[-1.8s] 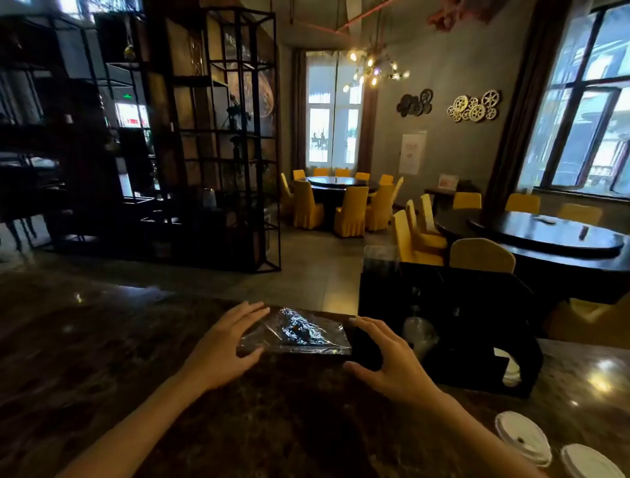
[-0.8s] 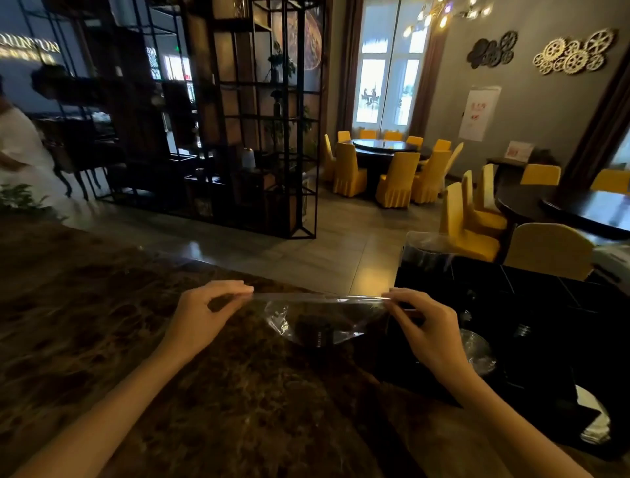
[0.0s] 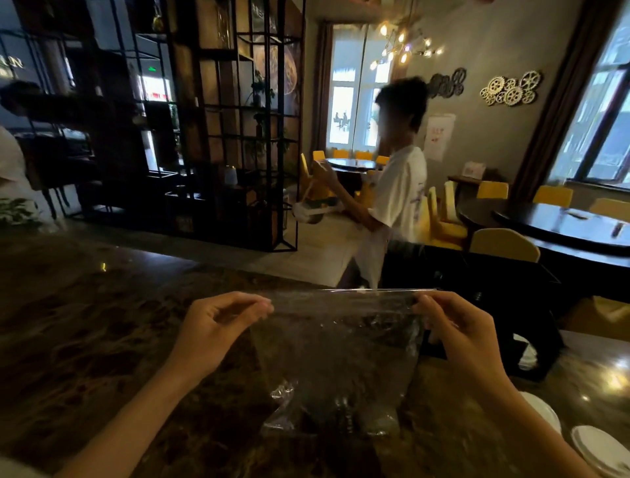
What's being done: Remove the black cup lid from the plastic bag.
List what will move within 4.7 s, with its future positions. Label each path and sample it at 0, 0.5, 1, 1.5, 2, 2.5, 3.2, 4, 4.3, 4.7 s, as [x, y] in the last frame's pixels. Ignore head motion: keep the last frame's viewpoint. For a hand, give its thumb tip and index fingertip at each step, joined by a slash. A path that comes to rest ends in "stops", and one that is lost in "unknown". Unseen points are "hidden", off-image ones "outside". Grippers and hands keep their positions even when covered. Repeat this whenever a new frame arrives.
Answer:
clear plastic bag: [337, 357] [364, 442] [342, 461] outside [318, 467] [320, 444] [327, 428] [326, 417] [326, 410] [325, 407]
stack of black cup lids: [337, 416] outside outside outside outside outside outside [341, 477] [339, 467] [338, 463]
left hand: [263, 311]/[271, 303] [284, 381]/[296, 367] [299, 386]/[305, 372] [316, 403]/[328, 384] [300, 384]/[304, 351] [311, 361]/[310, 320] [308, 364]/[310, 343] [293, 353]/[294, 336] [294, 344]/[295, 327] [290, 340]/[292, 323]
right hand: [425, 305]/[415, 297] [470, 359]/[459, 354] [363, 405]/[368, 390] [325, 415]/[334, 384] [341, 377]/[348, 354] [337, 366]/[343, 352] [351, 343]/[362, 327] [387, 334]/[387, 320] [396, 326]/[399, 300] [391, 336]/[399, 305]

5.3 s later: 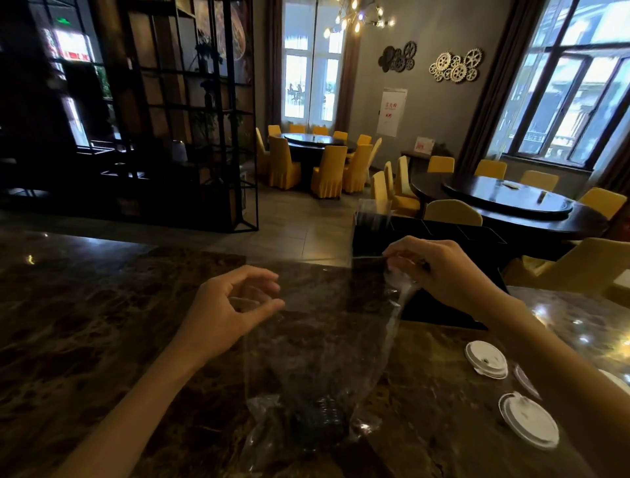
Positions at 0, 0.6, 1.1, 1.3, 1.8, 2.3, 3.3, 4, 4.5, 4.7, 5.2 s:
clear plastic bag: [317, 360] [312, 353] [307, 384] [313, 386] [314, 395] [313, 391] [323, 446] [323, 421] [329, 418] [330, 421] [326, 433]
left hand: [282, 303]/[279, 281] [285, 253]/[288, 250] [274, 255]/[276, 254] [287, 274]/[290, 272] [287, 294]/[302, 273] [318, 362]/[319, 330] [315, 441]/[308, 413] [328, 406]/[322, 356] [335, 408]/[321, 339] [335, 410]/[321, 344] [332, 422]/[312, 370]
right hand: [393, 262]/[383, 253] [330, 299]/[307, 262] [351, 347]/[346, 369] [342, 361]/[330, 370] [330, 371]/[303, 316] [347, 342]/[314, 316] [354, 426]/[320, 391] [336, 397]/[320, 364] [338, 396]/[316, 349] [336, 398]/[314, 351] [333, 404]/[313, 365]

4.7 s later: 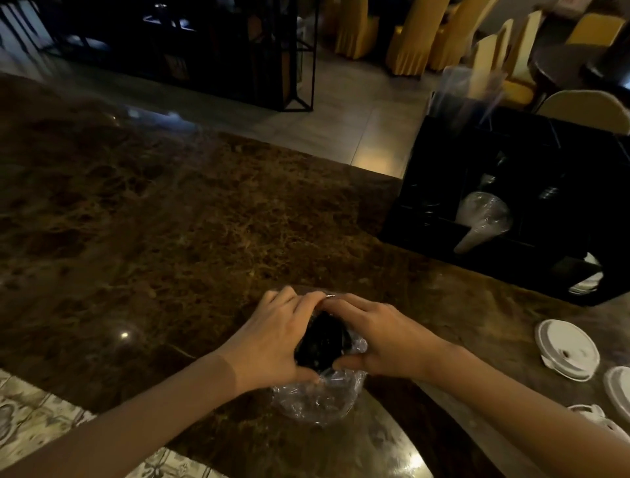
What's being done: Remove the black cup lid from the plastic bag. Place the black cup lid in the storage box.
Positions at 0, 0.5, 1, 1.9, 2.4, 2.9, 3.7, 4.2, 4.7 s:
clear plastic bag: [320, 379] [312, 390] [311, 392] [319, 396] [322, 406] [304, 391] [310, 354] stops
stack of black cup lids: [322, 341] [322, 341] [322, 341] [319, 359] [324, 364] [326, 342] [345, 339] [425, 279] [463, 187]
left hand: [327, 376]/[328, 290] [318, 391]/[310, 318] [308, 386]/[301, 329] [310, 389]/[301, 354] [315, 423]/[298, 355] [285, 422]/[275, 331] [264, 382]/[277, 333] [359, 285]/[379, 256] [425, 190]/[439, 186]
right hand: [331, 362]/[316, 298] [324, 369]/[312, 313] [328, 368]/[323, 314] [319, 394]/[317, 328] [319, 387]/[312, 352] [323, 377]/[330, 343] [340, 468]/[372, 376] [441, 372]/[483, 308] [480, 227]/[496, 183]

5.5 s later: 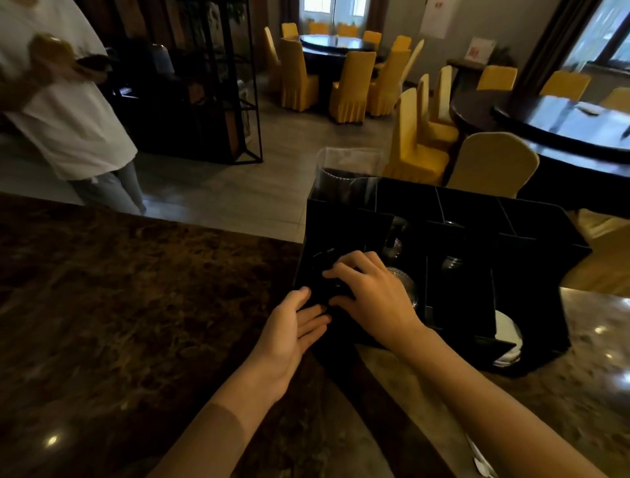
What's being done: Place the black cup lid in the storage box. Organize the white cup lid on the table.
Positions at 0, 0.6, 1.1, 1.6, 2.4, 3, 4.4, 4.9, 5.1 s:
white cup lid: outside outside outside outside [525, 469] [512, 438] [552, 452] outside outside
white cup lid: [504, 464] [504, 464] [504, 464] [504, 464] [504, 464] [504, 464] [561, 468] outside outside
left hand: [304, 290]/[309, 288] [354, 355]/[357, 329] outside outside [526, 444]/[520, 427] [511, 425]/[496, 406] [546, 451]/[535, 415] outside outside
right hand: [333, 301]/[327, 271] [371, 328]/[366, 289] outside outside outside/[563, 469] [526, 475]/[532, 426] outside/[558, 433] outside/[609, 477] outside/[598, 475]

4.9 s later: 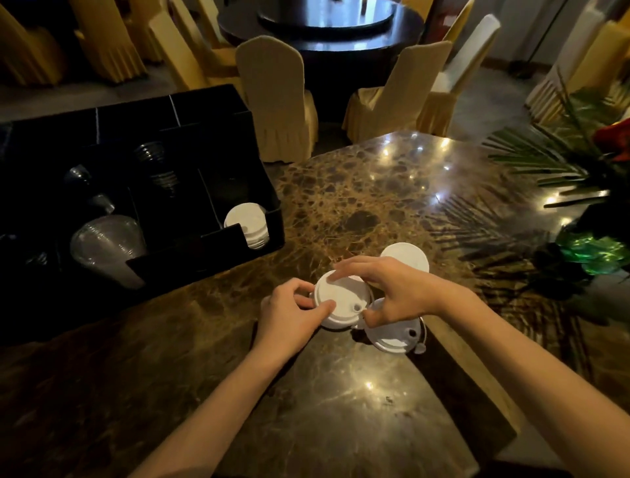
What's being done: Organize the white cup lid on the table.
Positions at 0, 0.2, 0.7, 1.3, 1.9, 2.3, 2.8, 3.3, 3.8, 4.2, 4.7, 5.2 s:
white cup lid: [342, 297] [339, 299] [338, 296] [413, 258] [408, 256] [416, 254] [409, 298] [398, 321] [401, 316] [398, 315] [385, 301] [302, 215]
white cup lid: [342, 302] [341, 303] [341, 299] [418, 260] [410, 256] [418, 254] [416, 305] [406, 331] [407, 323] [403, 320] [387, 309] [286, 220]
white cup lid: [342, 306] [342, 306] [337, 304] [411, 267] [406, 265] [414, 264] [406, 307] [396, 329] [399, 323] [397, 320] [380, 306] [295, 219]
white cup lid: [405, 258] [405, 258] [405, 258] [405, 258] [405, 258] [414, 267] [407, 310] [397, 332] [400, 325] [398, 322] [379, 308] [290, 221]
white cup lid: [394, 329] [394, 329] [394, 329] [394, 329] [394, 329] [394, 329] [394, 329] [394, 329] [394, 329] [397, 325] [376, 310] [287, 223]
left hand: [336, 302]/[320, 292] [332, 304]/[316, 296] [327, 304]/[315, 286] [394, 250]/[392, 232] [391, 246]/[398, 235] [399, 247]/[395, 232] [393, 301]/[381, 291] [395, 328]/[373, 323] [400, 323]/[373, 317] [399, 323]/[376, 320] [370, 326]/[363, 295] [273, 261]/[290, 243]
right hand: [363, 319]/[331, 276] [358, 321]/[328, 279] [347, 322]/[324, 277] [407, 278]/[418, 240] [399, 272]/[414, 241] [410, 271]/[421, 236] [418, 328]/[401, 281] [412, 343]/[386, 300] [422, 323]/[392, 298] [427, 330]/[389, 302] [401, 327]/[397, 299] [313, 248]/[314, 219]

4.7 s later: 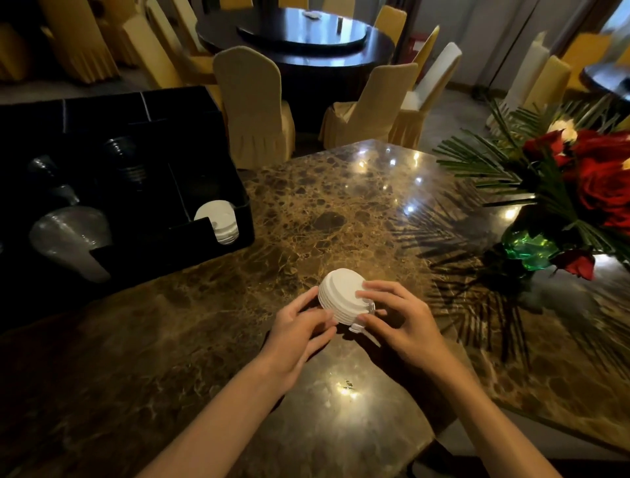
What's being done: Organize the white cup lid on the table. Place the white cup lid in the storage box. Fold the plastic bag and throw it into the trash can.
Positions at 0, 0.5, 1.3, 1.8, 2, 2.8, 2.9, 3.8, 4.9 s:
white cup lid: [348, 293] [269, 207] [207, 183] [208, 201] [206, 200] [209, 210] stops
white cup lid: [345, 296] [266, 210] [208, 189] hidden hidden hidden hidden hidden hidden
white cup lid: [344, 298] [262, 212] [209, 192] hidden hidden hidden hidden hidden hidden
white cup lid: [342, 300] [255, 212] [205, 193] hidden hidden hidden hidden hidden hidden
white cup lid: [340, 302] [262, 217] [218, 202] hidden hidden hidden hidden hidden hidden
left hand: [333, 316]/[327, 287] [241, 251]/[258, 235] [197, 243]/[229, 220] [189, 259]/[229, 238] [188, 262]/[225, 245] outside outside outside unknown
right hand: [362, 317]/[359, 291] [278, 238]/[280, 213] [209, 199]/[206, 186] [214, 219]/[210, 206] [211, 223]/[207, 206] [100, 336]/[83, 294] [62, 380]/[45, 333] outside outside

